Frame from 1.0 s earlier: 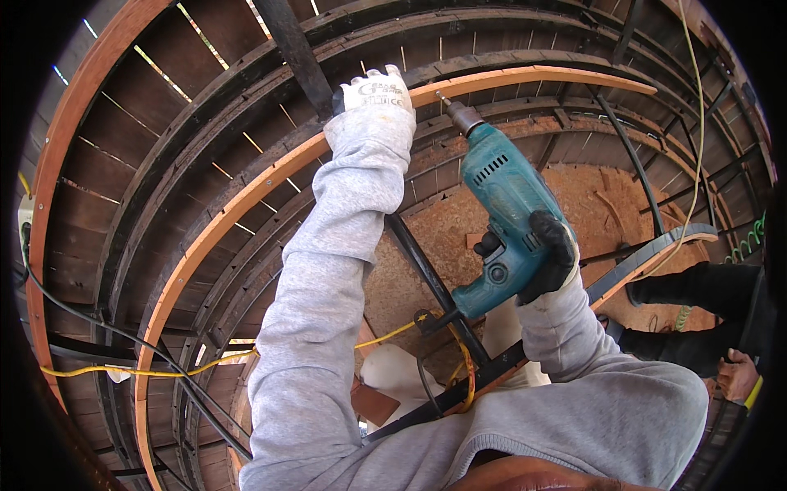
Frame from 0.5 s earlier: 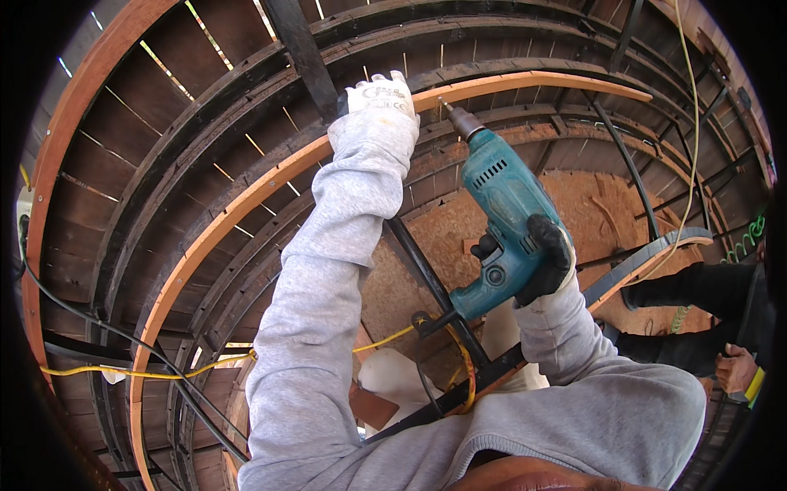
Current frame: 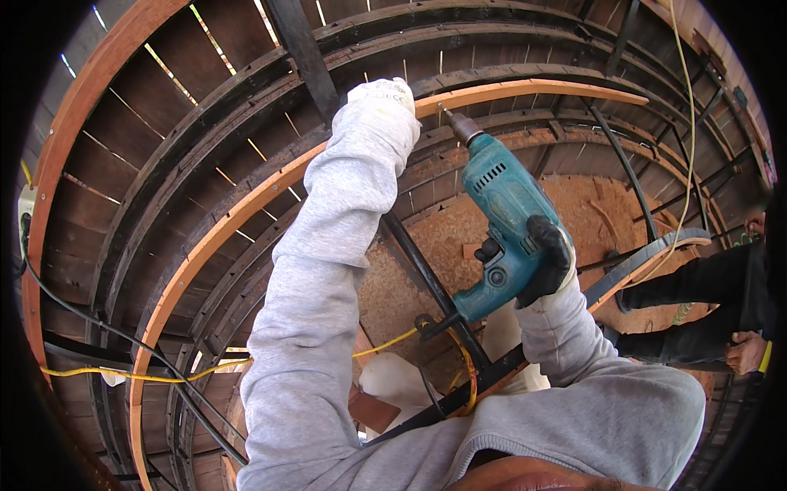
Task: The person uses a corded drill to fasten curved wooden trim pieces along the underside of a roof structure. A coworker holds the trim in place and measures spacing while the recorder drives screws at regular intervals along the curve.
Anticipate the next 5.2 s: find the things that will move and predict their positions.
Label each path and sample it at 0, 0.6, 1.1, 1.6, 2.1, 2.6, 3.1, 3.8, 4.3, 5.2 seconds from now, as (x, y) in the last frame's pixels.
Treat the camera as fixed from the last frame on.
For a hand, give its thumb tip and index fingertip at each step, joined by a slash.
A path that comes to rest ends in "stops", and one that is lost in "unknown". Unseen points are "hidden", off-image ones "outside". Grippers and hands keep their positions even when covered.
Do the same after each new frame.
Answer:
teal corded drill: (509, 214) (507, 211) (505, 206) (501, 205) (501, 205) (497, 202) (582, 254) (556, 236) (570, 197) (560, 258)
left hand: (414, 124)/(390, 99) (411, 123)/(388, 102) (414, 120)/(391, 99) (410, 120)/(388, 92) (413, 120)/(388, 88) (405, 116)/(385, 82) (406, 118)/(384, 75) (472, 467)/(483, 450) (379, 442)/(375, 443) (352, 419)/(347, 411)
right hand: (538, 222)/(513, 192) (535, 219)/(510, 191) (533, 213)/(508, 187) (528, 213)/(506, 183) (529, 216)/(509, 179) (526, 206)/(497, 182) (609, 270)/(582, 233) (586, 233)/(553, 205) (603, 206)/(567, 181) (593, 261)/(555, 231)

